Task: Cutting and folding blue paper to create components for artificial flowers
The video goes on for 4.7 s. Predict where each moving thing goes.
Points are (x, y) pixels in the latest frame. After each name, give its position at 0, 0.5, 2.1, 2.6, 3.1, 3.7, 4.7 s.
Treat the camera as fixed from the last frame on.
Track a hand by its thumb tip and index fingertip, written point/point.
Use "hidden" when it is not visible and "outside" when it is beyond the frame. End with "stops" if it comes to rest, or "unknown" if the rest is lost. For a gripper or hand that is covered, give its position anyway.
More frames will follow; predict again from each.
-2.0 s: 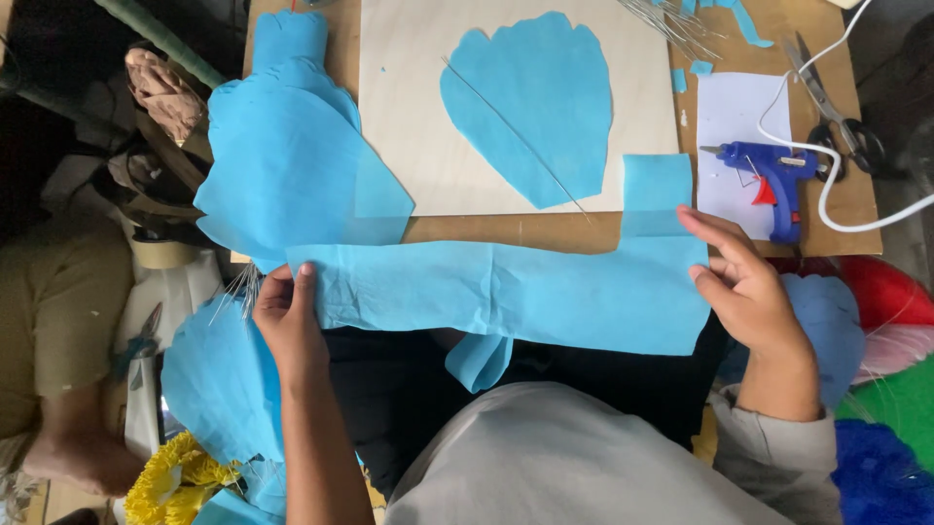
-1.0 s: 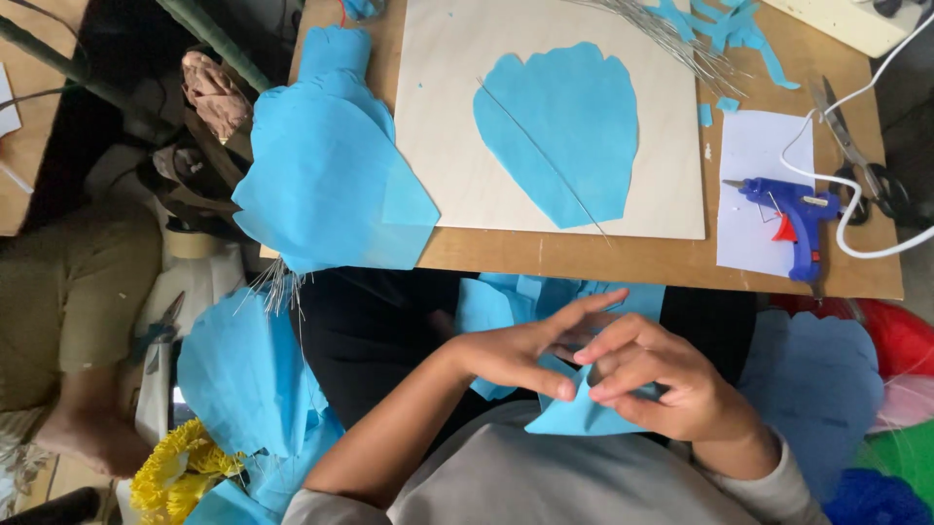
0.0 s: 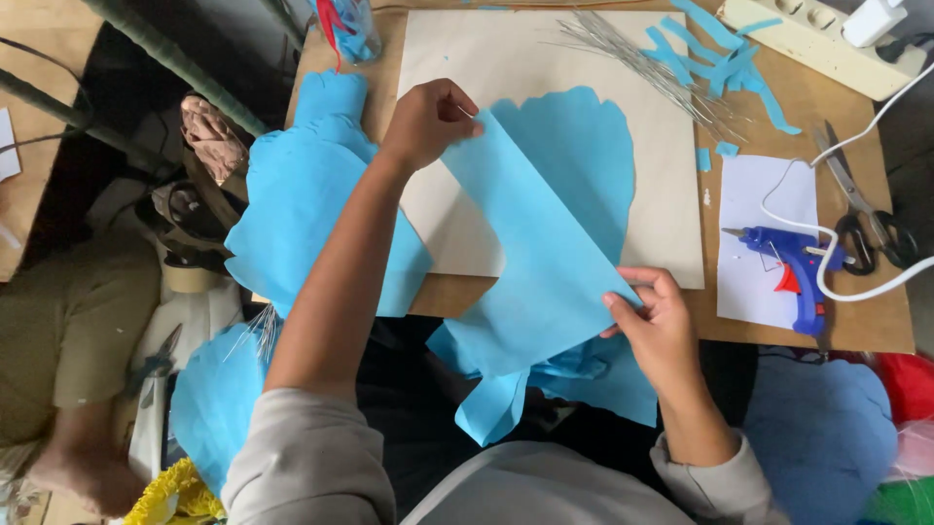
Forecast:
blue paper strip: (540, 270) (525, 257) (521, 289) (523, 291) (511, 287) (512, 289) (512, 296)
black-handled scissors: (860, 207) (860, 207) hidden (637, 436) (618, 415) (610, 409) (593, 402)
left hand: (477, 133)/(470, 116) (466, 127)/(461, 112) (500, 359)/(480, 342) (503, 374)/(505, 364) (496, 374)/(495, 365) (499, 378)/(503, 365) (506, 358)/(511, 365)
right hand: (607, 303)/(619, 276) (578, 296)/(602, 263) (901, 460)/(883, 411) (661, 467)/(630, 443) (633, 450)/(616, 423) (626, 440)/(609, 423) (607, 436)/(593, 419)

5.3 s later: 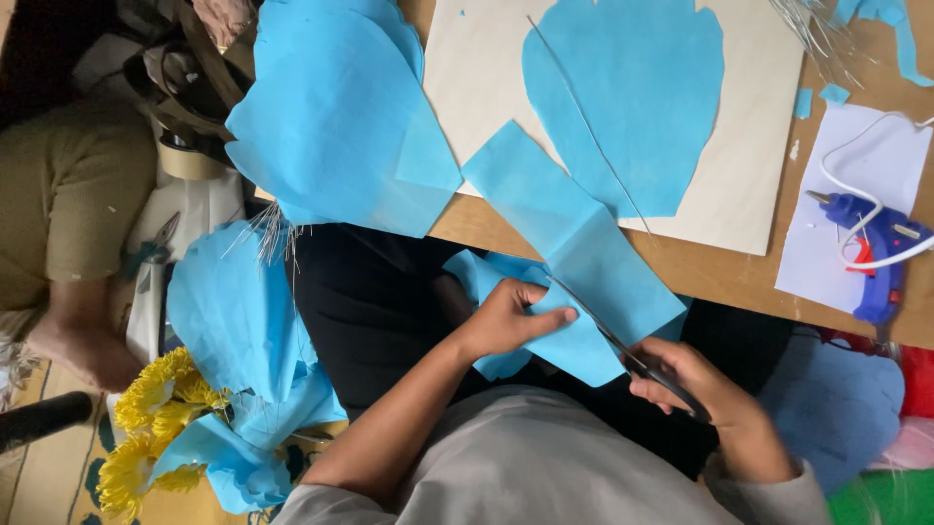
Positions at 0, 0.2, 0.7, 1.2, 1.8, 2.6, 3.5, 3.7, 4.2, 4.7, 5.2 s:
blue paper strip: (574, 241) (574, 243) (579, 245) (562, 235) (623, 234) (645, 270) (635, 276) (634, 276) (633, 276) (626, 280) (645, 254)
black-handled scissors: (625, 353) (623, 354) (624, 351) (764, 214) (777, 190) stops
blue paper offcut: hidden hidden (577, 362) (538, 357) (513, 318) stops
left hand: (568, 317)/(539, 336) (572, 321)/(536, 341) (570, 344)/(538, 357) (564, 301)/(532, 287) (607, 270)/(608, 279) (591, 262)/(595, 224) (615, 256)/(578, 293) (619, 258)/(580, 292) (616, 262)/(588, 279) (549, 227)/(561, 233) (638, 282)/(629, 220)
right hand: (632, 387)/(623, 367) (628, 387)/(621, 369) (628, 390)/(618, 368) (752, 263)/(797, 231) (708, 278)/(715, 238) (674, 275)/(682, 274) (676, 267)/(703, 289) (679, 267)/(699, 288) (683, 265)/(699, 288) (682, 269)/(702, 291) (639, 297)/(665, 308)

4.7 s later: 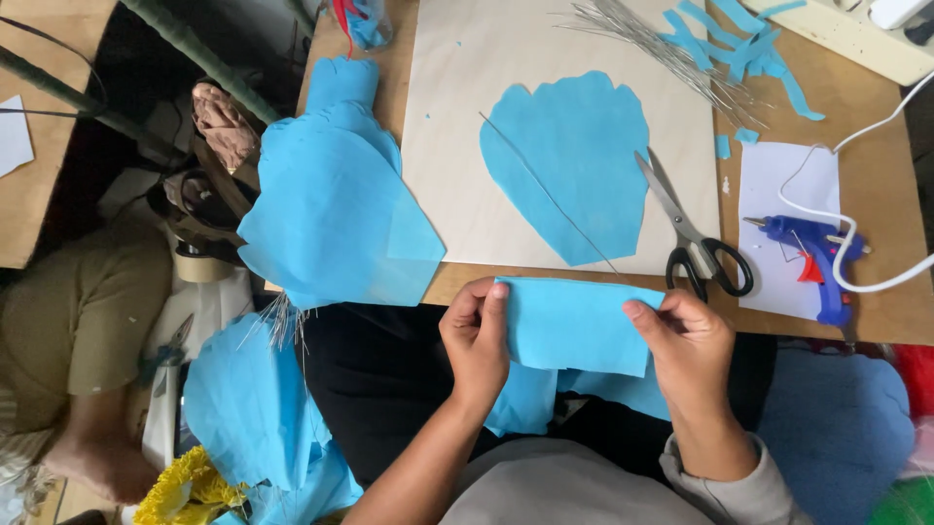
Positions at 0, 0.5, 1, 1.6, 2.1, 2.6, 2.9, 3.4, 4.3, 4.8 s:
blue paper strip: (576, 324) (580, 299) (590, 322) (584, 326) (581, 322) (574, 328) (574, 327) (576, 332) stops
left hand: (501, 286)/(513, 290) (575, 322)/(562, 273) (579, 326)/(586, 332) (580, 327)/(580, 335) (577, 328)/(577, 338) (567, 326)/(566, 332) (571, 326)/(565, 325) (574, 330)/(562, 329) stops
right hand: (626, 308)/(646, 326) (583, 336)/(607, 343) (584, 320)/(601, 343) (576, 319)/(587, 334) (577, 320)/(589, 325) (574, 322)/(601, 334) (576, 326)/(604, 338) (582, 325)/(607, 333) (594, 326)/(619, 329) (596, 329)/(621, 330)

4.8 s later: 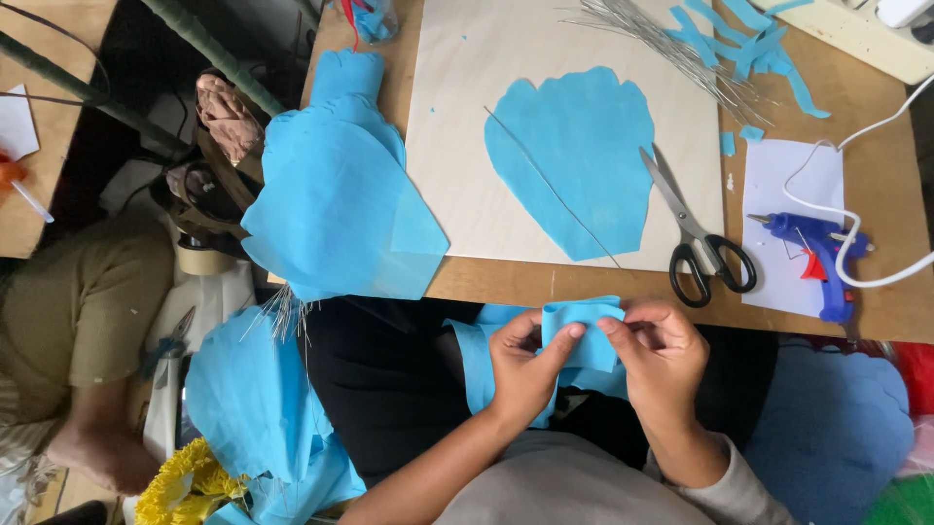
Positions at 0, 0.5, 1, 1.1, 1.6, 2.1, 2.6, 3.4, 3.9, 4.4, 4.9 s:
blue paper strip: (582, 330) (585, 331) (578, 330) (573, 331) (567, 345) (572, 350) (597, 380) (523, 331) (519, 267) (554, 222) (558, 213)
left hand: (585, 330)/(570, 325) (588, 333)/(574, 328) (559, 300)/(560, 305) (563, 300)/(561, 300) (575, 305)/(569, 307) (583, 318)/(569, 304) (602, 377)/(604, 377) (519, 328)/(519, 352) (515, 260)/(512, 288) (554, 217)/(548, 226) (556, 208)/(553, 235)
right hand: (602, 324)/(627, 326) (602, 324)/(628, 327) (593, 322)/(612, 286) (585, 325)/(602, 284) (569, 296)/(586, 304) (593, 292)/(600, 309) (638, 358)/(653, 367) outside unknown

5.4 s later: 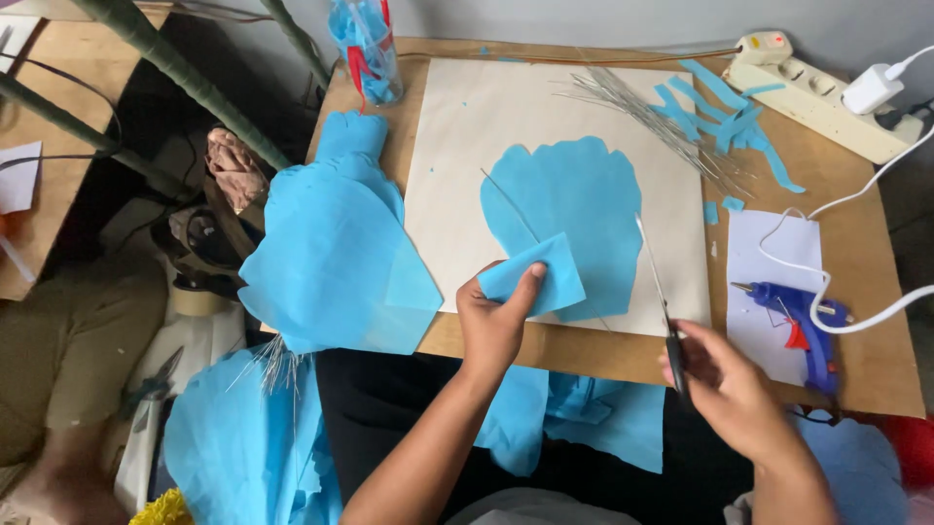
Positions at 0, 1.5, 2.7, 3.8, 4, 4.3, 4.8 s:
blue paper strip: (537, 279) (526, 272) (535, 283) (547, 308) (542, 305) (555, 353) (544, 322)
black-handled scissors: (670, 328) (578, 370) (583, 372) (589, 356) (585, 351) (629, 322) (620, 319)
left hand: (537, 271)/(536, 288) (528, 267)/(525, 286) (540, 277)/(534, 285) (558, 299)/(551, 310) (556, 297)/(548, 305) (577, 343)/(564, 344) (547, 302)/(533, 328)
right hand: (669, 378)/(670, 324) (566, 406)/(560, 377) (571, 407)/(564, 377) (576, 389)/(570, 367) (573, 381)/(571, 365) (585, 356)/(601, 323) (581, 352)/(590, 321)

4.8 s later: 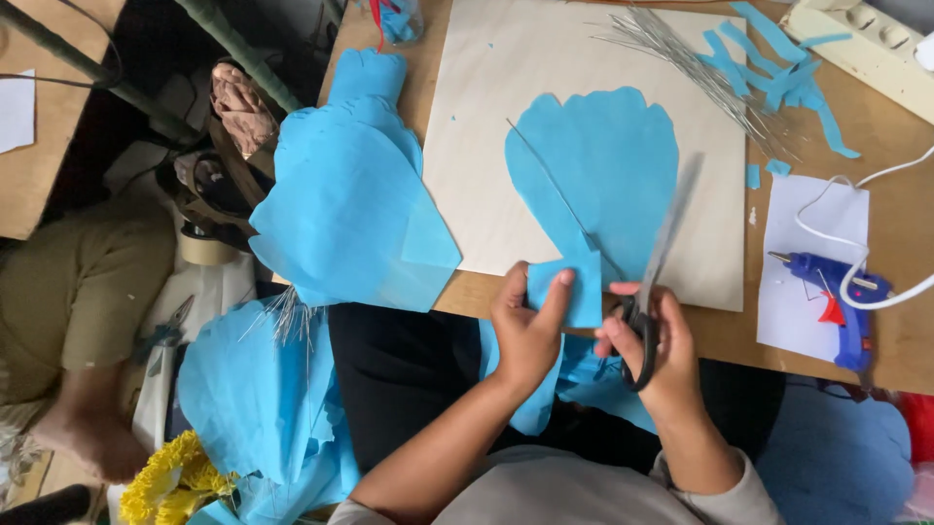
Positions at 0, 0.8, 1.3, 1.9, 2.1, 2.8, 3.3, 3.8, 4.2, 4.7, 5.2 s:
blue paper strip: (569, 290) (539, 246) (542, 248) (567, 271) (564, 274) (582, 303) (533, 238) (538, 242) (541, 244) (554, 256) (565, 265)
black-handled scissors: (648, 289) (578, 346) (579, 346) (595, 333) (596, 327) (644, 297) (576, 354) (576, 353) (577, 352) (581, 346) (586, 337)
left hand: (574, 269)/(557, 296) (537, 236)/(530, 255) (542, 238)/(537, 260) (570, 258)/(567, 267) (573, 261)/(570, 270) (569, 279)/(561, 294) (515, 223)/(510, 239) (523, 227)/(515, 242) (525, 228)/(518, 241) (540, 240)/(532, 251) (558, 248)/(548, 262)
right hand: (605, 322)/(616, 290) (568, 385)/(560, 355) (568, 383)/(564, 359) (582, 373)/(577, 346) (580, 360)/(580, 343) (593, 328)/(613, 294) (566, 392)/(558, 359) (562, 388)/(557, 359) (564, 389)/(560, 367) (567, 381)/(564, 364) (571, 368)/(571, 352)

